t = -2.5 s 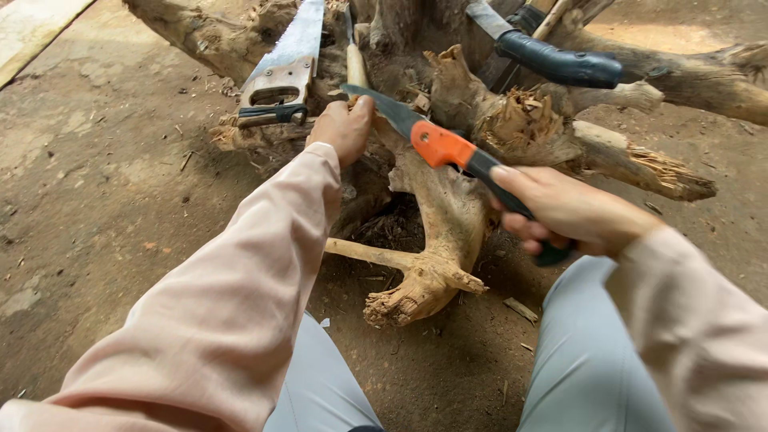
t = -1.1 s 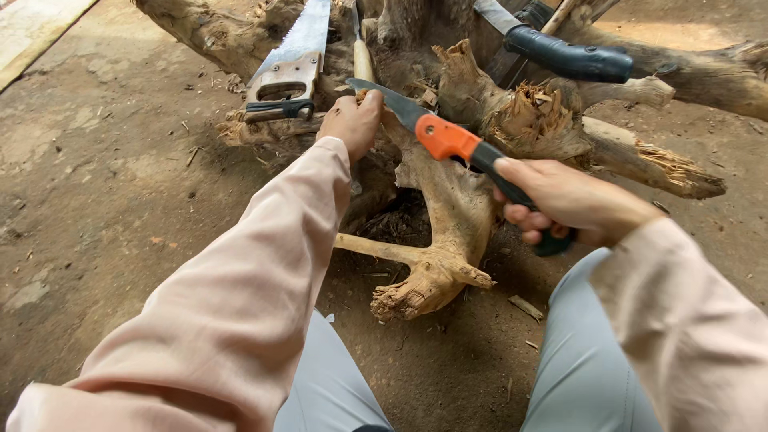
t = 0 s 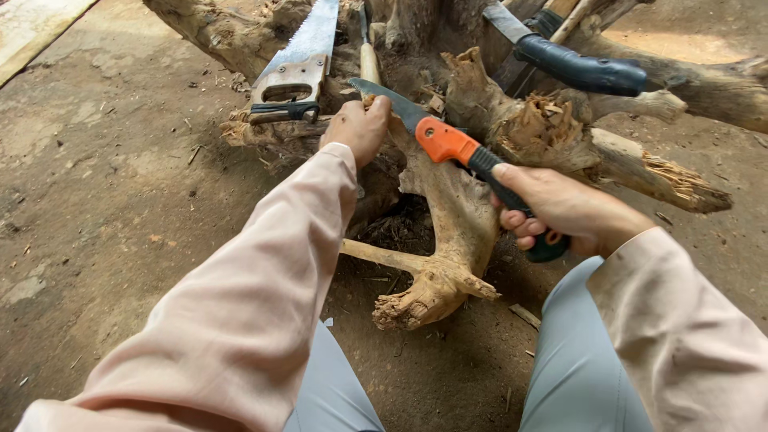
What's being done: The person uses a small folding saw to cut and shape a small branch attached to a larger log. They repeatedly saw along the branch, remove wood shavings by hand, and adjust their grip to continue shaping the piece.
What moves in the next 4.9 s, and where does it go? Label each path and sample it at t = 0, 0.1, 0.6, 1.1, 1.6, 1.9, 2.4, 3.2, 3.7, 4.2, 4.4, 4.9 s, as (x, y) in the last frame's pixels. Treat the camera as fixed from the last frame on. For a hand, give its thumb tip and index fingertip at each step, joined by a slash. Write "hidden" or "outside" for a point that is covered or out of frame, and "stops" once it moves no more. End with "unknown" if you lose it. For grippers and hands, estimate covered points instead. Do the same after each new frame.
orange and black folding saw: (456, 145) (471, 159) (459, 157) (452, 154) (452, 147) (511, 180) (502, 180) (502, 199) (475, 177) (458, 172) (504, 216) (493, 205)
left hand: (381, 98)/(367, 120) (381, 100)/(368, 121) (381, 100)/(372, 121) (380, 99)/(375, 128) (381, 98)/(370, 120) (376, 98)/(369, 123) (376, 98)/(370, 123) (380, 98)/(373, 127) (377, 99)/(377, 123) (369, 93)/(360, 130) stops
right hand: (497, 170)/(502, 206) (524, 185)/(527, 223) (515, 184)/(519, 219) (505, 181)/(508, 215) (494, 174)/(496, 204) (557, 201)/(567, 245) (557, 212)/(564, 251) (542, 229)/(547, 266) (519, 209)/(520, 245) (494, 206)/(496, 239) (546, 250)/(547, 286) (531, 237)/(535, 277)

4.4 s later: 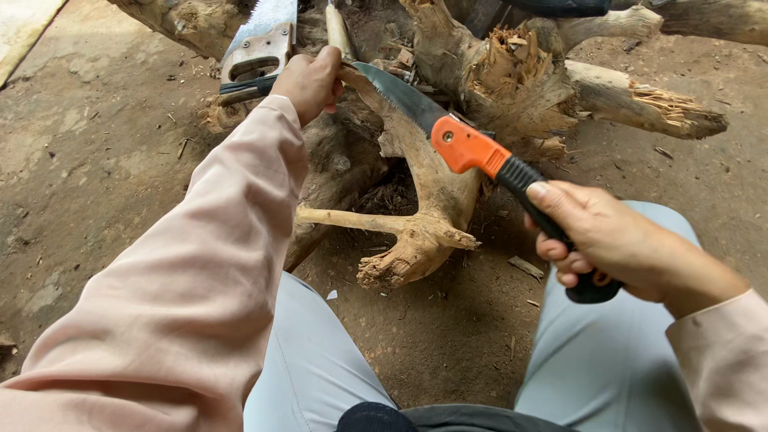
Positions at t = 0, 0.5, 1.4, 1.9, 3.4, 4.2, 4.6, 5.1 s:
orange and black folding saw: (478, 151) (457, 136) (394, 93) (390, 80) (498, 156) outside outside (642, 1)
left hand: (329, 48)/(337, 87) (331, 45)/(346, 80) (333, 43)/(342, 76) (331, 41)/(341, 76) (336, 50)/(336, 76) (329, 55)/(332, 67) (326, 43)/(336, 76) (327, 42)/(339, 77)
right hand: (521, 180)/(526, 216) (504, 168)/(513, 208) (455, 132)/(460, 166) (452, 103)/(459, 141) (578, 197)/(584, 236) (733, 17)/(752, 4) (644, 45)/(684, 25) (640, 12)/outside

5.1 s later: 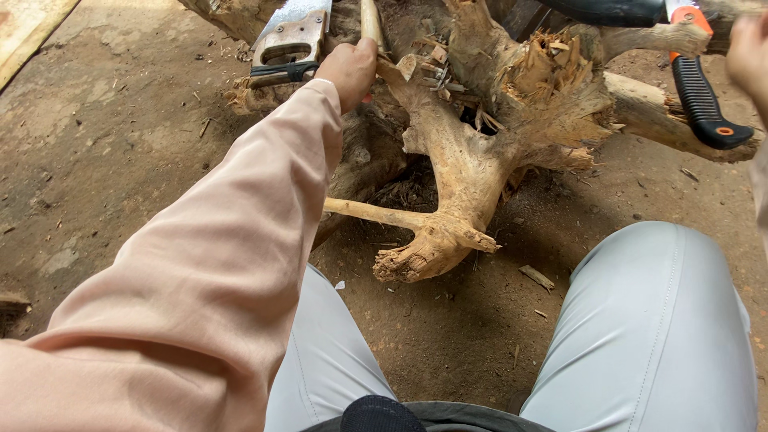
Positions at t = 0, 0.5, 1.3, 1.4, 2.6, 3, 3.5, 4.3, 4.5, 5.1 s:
black-handled machete: (554, 1) outside outside outside (433, 97) (424, 103) (428, 97) (441, 53) (439, 42) (416, 90)
small wood sliver: hidden hidden hidden hidden hidden hidden hidden (394, 150) (409, 192) hidden
left hand: (361, 41)/(369, 77) (362, 34)/(366, 68) (361, 39)/(368, 69) (351, 37)/(360, 81) (366, 34)/(359, 57) (363, 31)/(365, 66) (367, 38)/(365, 72) (386, 153)/(383, 160) (370, 108)/(355, 104) (368, 52)/(358, 55)
right hand: (683, 37)/(723, 25) outside unknown

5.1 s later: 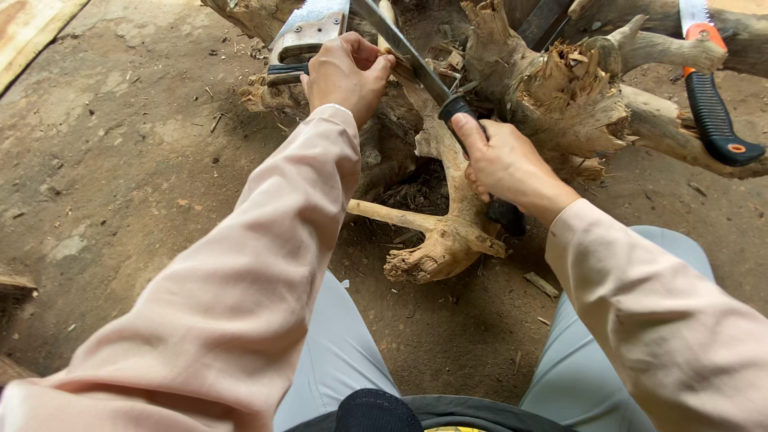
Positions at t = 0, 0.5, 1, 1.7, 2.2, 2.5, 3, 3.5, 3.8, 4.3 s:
black-handled machete: (452, 107) (454, 105) (453, 107) (472, 53) (475, 57) (466, 102) (460, 114) (456, 109) (505, 2) (489, 8)
right hand: (459, 97)/(467, 142) (471, 86)/(467, 137) (466, 95)/(464, 142) (492, 72)/(489, 121) (495, 72)/(488, 121) (474, 96)/(468, 140) (477, 97)/(472, 151) (465, 107)/(463, 149) (509, 14)/(497, 75) (496, 20)/(485, 80)

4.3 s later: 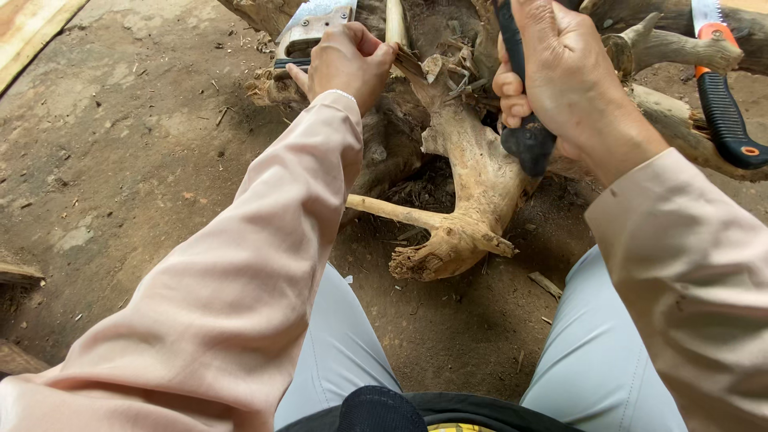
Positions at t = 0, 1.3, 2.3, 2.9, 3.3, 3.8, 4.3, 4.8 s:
black-handled machete: (504, 5) (483, 63) (488, 48) (498, 16) (480, 21) (485, 18) (475, 34) (469, 64)
right hand: (511, 16)/(497, 78) (503, 65)/(494, 117) (511, 65)/(503, 118) (507, 42)/(493, 99) (494, 50)/(488, 105) (495, 59)/(489, 106) (486, 72)/(485, 121) (480, 83)/(477, 132)

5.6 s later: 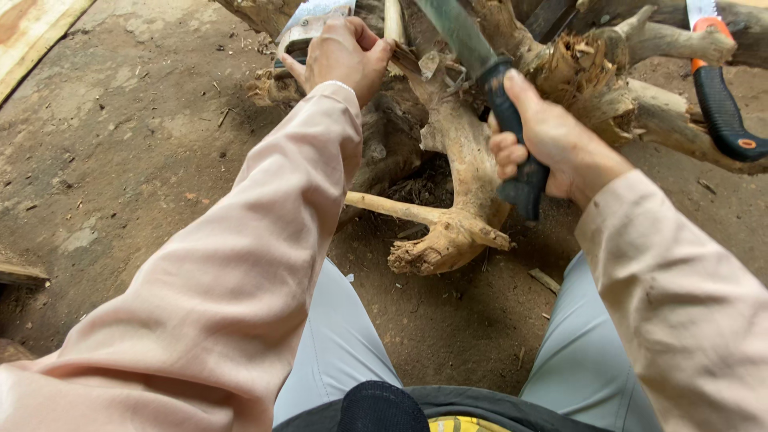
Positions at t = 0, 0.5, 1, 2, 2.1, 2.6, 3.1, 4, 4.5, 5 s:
black-handled machete: (492, 72) (494, 120) (486, 106) (539, 67) (498, 130) (499, 146) (508, 145) (547, 130) (605, 44) outside
left hand: (391, 41)/(380, 52) (390, 41)/(378, 51) (390, 40)/(379, 53) (390, 42)/(379, 51) (391, 42)/(379, 53) (390, 42)/(379, 53) (391, 43)/(378, 55) (389, 41)/(376, 50) (387, 44)/(376, 51) outside
right hand: (509, 88)/(497, 135) (521, 117)/(512, 161) (512, 105)/(499, 151) (558, 88)/(531, 144) (534, 111)/(516, 167) (523, 141)/(515, 191) (531, 142)/(516, 194) (565, 143)/(578, 194) outside/(758, 98) outside

